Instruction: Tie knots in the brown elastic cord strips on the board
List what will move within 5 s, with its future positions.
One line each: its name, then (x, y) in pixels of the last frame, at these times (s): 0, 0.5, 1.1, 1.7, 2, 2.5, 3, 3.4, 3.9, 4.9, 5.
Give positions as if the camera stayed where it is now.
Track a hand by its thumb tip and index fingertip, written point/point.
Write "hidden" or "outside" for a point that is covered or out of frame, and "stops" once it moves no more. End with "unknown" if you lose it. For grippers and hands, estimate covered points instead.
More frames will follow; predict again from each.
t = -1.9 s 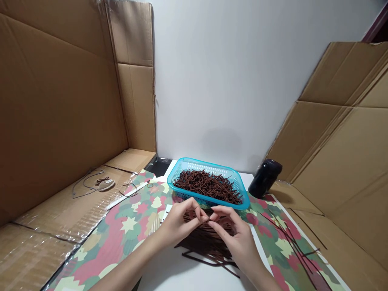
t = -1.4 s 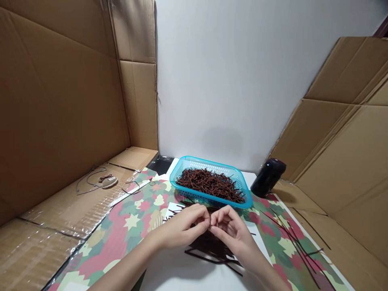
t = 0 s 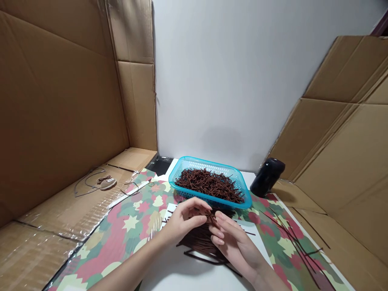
brown elastic cord strip: (213, 217) (210, 213) (214, 219) (211, 214) (209, 217) (213, 227) (213, 228) (212, 229) (211, 231) (213, 217) (213, 216)
left hand: (206, 216)/(209, 211) (209, 212)/(206, 214) (213, 219)/(212, 225) (213, 218)/(212, 223) (208, 216)/(204, 222) (212, 219)/(203, 232) (211, 219)/(202, 231) (215, 220)/(206, 234) (214, 220)/(204, 234) (215, 221)/(211, 214) (216, 222)/(210, 212)
right hand: (219, 219)/(220, 219) (216, 221)/(212, 216) (217, 217)/(218, 215) (216, 215)/(212, 211) (212, 220)/(213, 220) (216, 225)/(216, 235) (219, 228)/(218, 234) (213, 231)/(213, 231) (213, 233)/(217, 234) (216, 220)/(215, 219) (216, 220)/(215, 220)

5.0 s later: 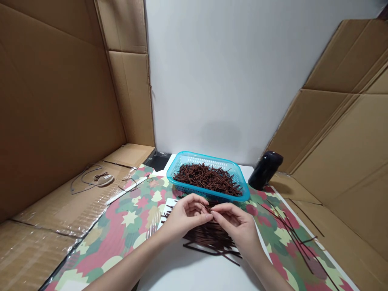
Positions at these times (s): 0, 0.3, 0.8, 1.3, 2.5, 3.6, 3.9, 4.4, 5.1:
brown elastic cord strip: (210, 210) (209, 210) (208, 209) (209, 226) (178, 178) hidden hidden hidden hidden
left hand: (213, 216)/(208, 207) (211, 213)/(207, 204) (208, 210)/(203, 198) (210, 229)/(201, 213) (177, 177)/(173, 180) (175, 175)/(176, 171) (198, 212)/(199, 214) (197, 216)/(197, 217) (203, 218)/(202, 223)
right hand: (213, 214)/(212, 213) (213, 210)/(212, 212) (210, 214)/(210, 213) (212, 229)/(210, 226) (206, 224)/(204, 226) (204, 225)/(204, 230) (207, 216)/(206, 220) (211, 211)/(210, 216) (207, 218)/(208, 218)

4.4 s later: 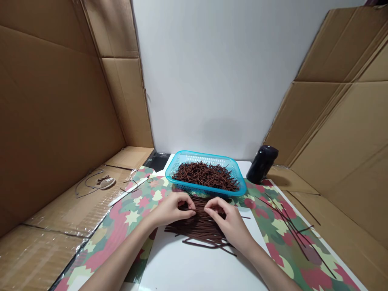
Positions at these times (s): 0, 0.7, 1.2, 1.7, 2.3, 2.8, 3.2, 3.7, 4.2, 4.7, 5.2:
brown elastic cord strip: (201, 211) (201, 216) (203, 204) (235, 209) (205, 221) (205, 227) (204, 209) (201, 207) (203, 209) (207, 196) (210, 199)
left hand: (195, 212)/(195, 213) (200, 213)/(200, 218) (199, 207)/(199, 207) (198, 206)/(199, 203) (198, 212)/(198, 225) (198, 217)/(198, 223) (191, 204)/(190, 206) (186, 195)/(191, 195) (184, 193)/(190, 192) (193, 190)/(195, 191) (204, 201)/(206, 197)
right hand: (208, 206)/(207, 211) (204, 213)/(205, 213) (209, 208)/(212, 207) (245, 195)/(242, 191) (210, 224)/(209, 219) (210, 234)/(210, 229) (212, 211)/(209, 215) (209, 207)/(203, 202) (213, 207)/(206, 201) (225, 195)/(221, 192) (221, 193)/(214, 188)

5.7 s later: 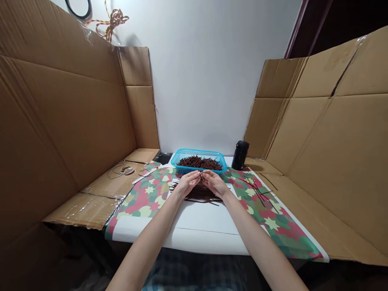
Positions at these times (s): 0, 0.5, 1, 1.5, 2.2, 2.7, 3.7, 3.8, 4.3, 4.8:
left hand: (196, 170)/(199, 169) (200, 173)/(201, 176) (201, 174)/(202, 177) (202, 175)/(203, 176) (199, 173)/(199, 178) stops

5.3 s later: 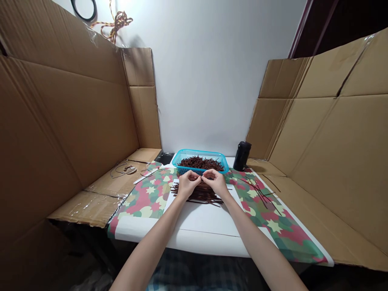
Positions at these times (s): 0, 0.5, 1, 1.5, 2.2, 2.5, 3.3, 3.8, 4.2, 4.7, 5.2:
brown elastic cord strip: (201, 178) (203, 173) (205, 191) (205, 200) (205, 202) (203, 196) (199, 201) (202, 199) (203, 193) (201, 195) (200, 200)
left hand: (201, 177)/(198, 179) (203, 173)/(201, 175) (204, 190)/(206, 192) (203, 205)/(202, 204) (199, 207)/(199, 202) (199, 200)/(201, 191) (199, 202)/(200, 200) (200, 202)/(201, 198) (203, 195)/(202, 195) (202, 191)/(201, 192) (200, 202)/(201, 198)
right hand: (204, 172)/(202, 170) (204, 172)/(204, 171) (207, 190)/(208, 192) (207, 202)/(208, 204) (209, 200)/(211, 202) (207, 197)/(210, 199) (203, 202)/(203, 204) (203, 199)/(203, 197) (209, 197)/(202, 193) (209, 198)/(203, 193) (206, 200)/(203, 198)

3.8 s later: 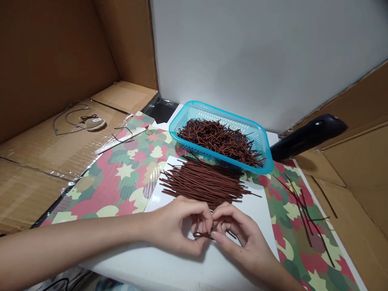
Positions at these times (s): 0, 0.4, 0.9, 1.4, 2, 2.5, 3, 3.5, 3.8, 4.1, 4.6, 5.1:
brown elastic cord strip: (209, 235) (213, 218) (209, 225) (206, 236) (204, 237) (208, 224) hidden hidden hidden hidden hidden hidden
brown elastic cord strip: hidden hidden hidden hidden hidden hidden hidden hidden (219, 194) (223, 198) (221, 209) (211, 206)
left hand: (204, 242)/(208, 237) (212, 224)/(211, 219) (214, 224)/(209, 210) (205, 245)/(208, 232) (200, 247)/(205, 231) (208, 210)/(206, 211) (202, 198)/(194, 204) (206, 215)/(198, 220) (207, 211)/(205, 216) (205, 204)/(216, 194) (210, 208)/(213, 215) (202, 193)/(199, 203)
right hand: (212, 233)/(211, 224) (224, 228)/(213, 224) (222, 230)/(216, 228) (216, 236)/(213, 238) (216, 240)/(213, 242) (222, 232)/(221, 235) (265, 188)/(267, 173) (231, 201)/(228, 199) (234, 200)/(232, 203) (236, 203)/(238, 207) (240, 209)/(243, 212) (233, 225)/(233, 224)

